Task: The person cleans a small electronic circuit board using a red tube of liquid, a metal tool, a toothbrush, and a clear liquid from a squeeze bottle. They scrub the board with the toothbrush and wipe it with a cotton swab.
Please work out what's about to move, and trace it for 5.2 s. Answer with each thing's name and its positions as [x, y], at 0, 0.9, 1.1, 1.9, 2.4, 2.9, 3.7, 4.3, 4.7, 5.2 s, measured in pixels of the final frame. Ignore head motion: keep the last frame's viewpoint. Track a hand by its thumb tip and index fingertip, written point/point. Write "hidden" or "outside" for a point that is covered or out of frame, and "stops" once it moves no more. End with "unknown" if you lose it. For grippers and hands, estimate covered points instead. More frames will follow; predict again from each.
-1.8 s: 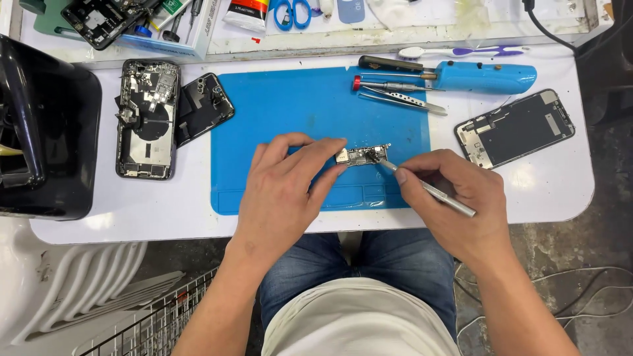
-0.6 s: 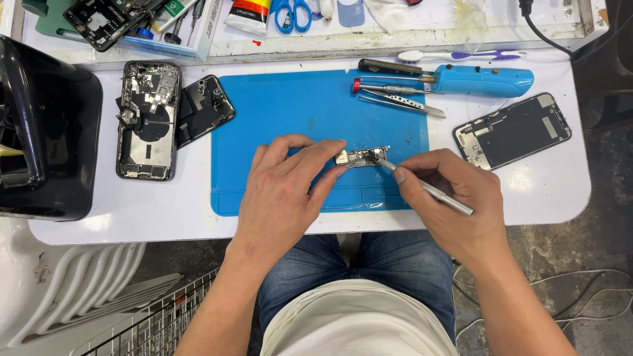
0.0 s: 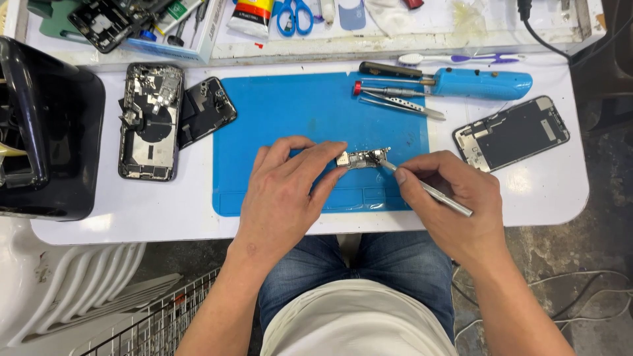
silver metal craft knife: [425, 188] [427, 194] [426, 193] [439, 190] [437, 193] [437, 185] [437, 188] [426, 193] [417, 198] [396, 212]
right hand: [401, 180]/[399, 178] [400, 182]/[398, 181] [400, 182]/[400, 180] [410, 175]/[412, 174] [408, 179]/[409, 177] [407, 174]/[409, 175] [411, 175]/[412, 180] [404, 188]/[403, 179] [401, 196]/[401, 190] [381, 217]/[388, 209]

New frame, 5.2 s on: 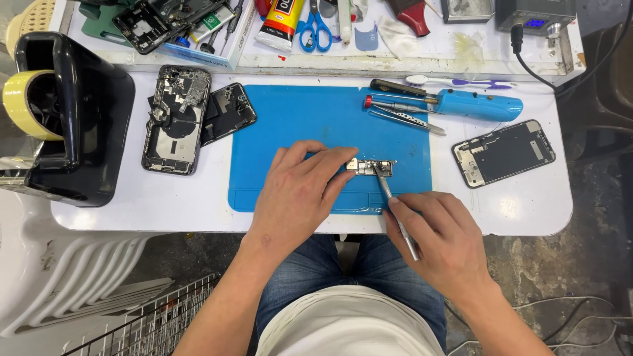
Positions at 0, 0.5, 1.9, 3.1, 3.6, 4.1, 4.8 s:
small circuit board: [370, 167] [369, 168] [351, 171] [240, 217] [185, 284] [163, 302] [146, 290]
silver metal craft knife: [398, 214] [400, 220] [390, 125] [390, 125] hidden hidden hidden
white and purple toothbrush: [461, 82] [461, 82] [461, 82] hidden [216, 275] [194, 278] [188, 244]
left hand: [352, 175]/[355, 153] [352, 177]/[355, 153] [342, 182]/[341, 161] [230, 236]/[219, 223] [184, 299]/[182, 286] [160, 309]/[159, 300] [147, 306]/[143, 294]
right hand: [385, 215]/[392, 207] [398, 222]/[393, 214] [454, 60]/[454, 52] [461, 212]/[439, 206] [232, 273]/[223, 268] [192, 281]/[185, 280] [196, 249]/[192, 244]

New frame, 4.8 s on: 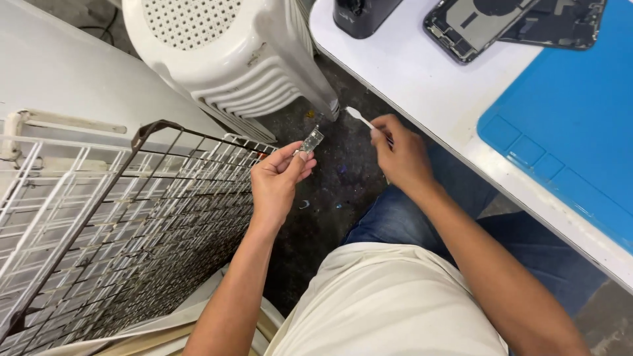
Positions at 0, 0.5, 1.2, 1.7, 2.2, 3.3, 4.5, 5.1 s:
small circuit board: [310, 142] [310, 142] [322, 144] [324, 135] [317, 142] [318, 136] outside outside
white and purple toothbrush: [378, 131] [350, 145] [368, 147] [357, 154] [380, 134] [380, 194] outside hidden
left hand: [305, 156]/[303, 144] [307, 153]/[304, 139] [317, 152]/[314, 138] [321, 152]/[317, 139] [312, 154]/[309, 140] [308, 156]/[307, 131] outside outside
right hand: [368, 139]/[365, 131] [353, 147]/[346, 139] [360, 150]/[355, 138] [364, 150]/[361, 140] [371, 138]/[368, 128] [387, 198]/[372, 187] outside outside

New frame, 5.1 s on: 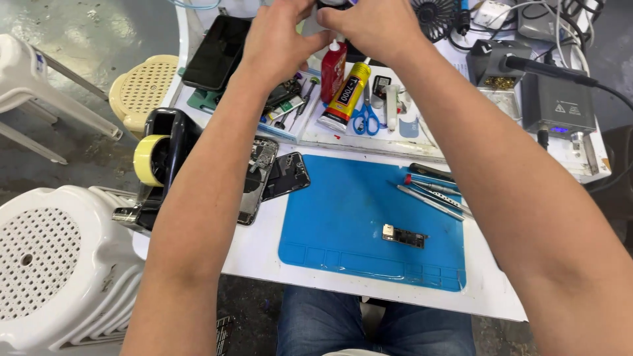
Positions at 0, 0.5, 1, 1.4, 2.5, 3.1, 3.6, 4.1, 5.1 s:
white and purple toothbrush: hidden hidden hidden [406, 168] [465, 171] [405, 198] [414, 202] [454, 199] [496, 231]
translucent plastic bottle: [332, 8] [343, 52] [362, 125] [368, 198] [410, 192] [359, 230] [349, 219] [373, 213] [392, 216]
black-collared pump cap with tube: hidden hidden hidden [391, 165] [445, 168] [382, 200] [391, 207] [418, 210] [445, 213]
left hand: [332, 30]/[320, 16] [301, 40]/[301, 11] [396, 150]/[354, 76] [398, 218]/[372, 158] unknown

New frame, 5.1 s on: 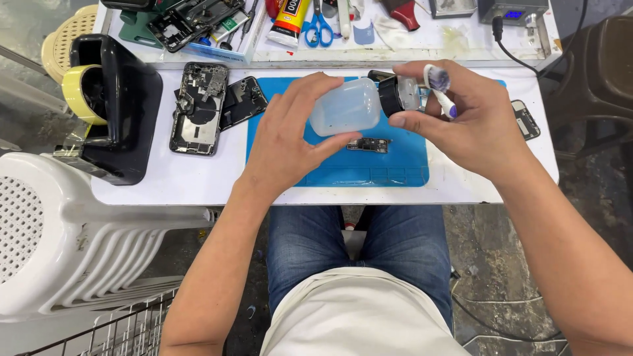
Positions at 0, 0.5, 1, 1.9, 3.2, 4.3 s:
white and purple toothbrush: [446, 103] [497, 107] [457, 131] [472, 126] [464, 123] [482, 128]
translucent plastic bottle: [345, 108] [318, 125] [319, 130] [333, 132] [323, 120] [331, 127]
black-collared pump cap with tube: [398, 95] [454, 97] [424, 116] [432, 102] [438, 107] [452, 107]
left hand: [357, 136]/[339, 82] [333, 150]/[316, 99] [334, 154]/[314, 104] [344, 157]/[329, 111] [334, 142]/[316, 97] [338, 149]/[325, 105]
right hand: [395, 118]/[400, 75] [448, 105]/[454, 75] [416, 133]/[422, 91] [419, 123]/[437, 74] [432, 117]/[438, 82] [441, 123]/[456, 82]

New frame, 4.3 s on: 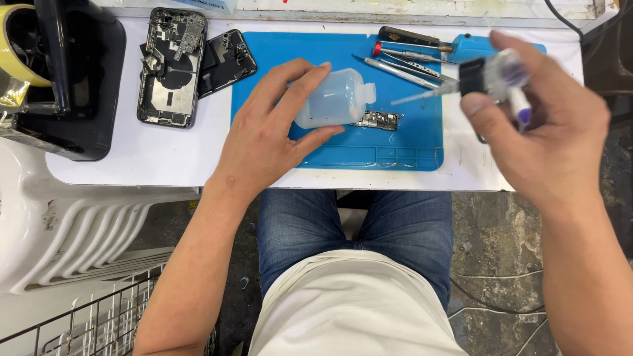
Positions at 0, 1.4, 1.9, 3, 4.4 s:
small circuit board: [376, 120] [376, 120] [376, 120] [375, 121] [564, 279]
white and purple toothbrush: [520, 107] [469, 115] [528, 90] [563, 152] [613, 319]
translucent plastic bottle: [332, 99] [321, 84] [326, 93] [295, 61] [295, 61]
black-collared pump cap with tube: [482, 78] [441, 88] [493, 56] [299, 14] hidden
left hand: [340, 127]/[327, 70] [333, 116]/[310, 55] [339, 125]/[314, 64] [355, 123]/[359, 99] [565, 287]/[558, 278]
right hand: [468, 99]/[494, 45] [437, 106]/[453, 49] [475, 78]/[500, 31] [540, 162]/[530, 155] [596, 304]/[600, 309]

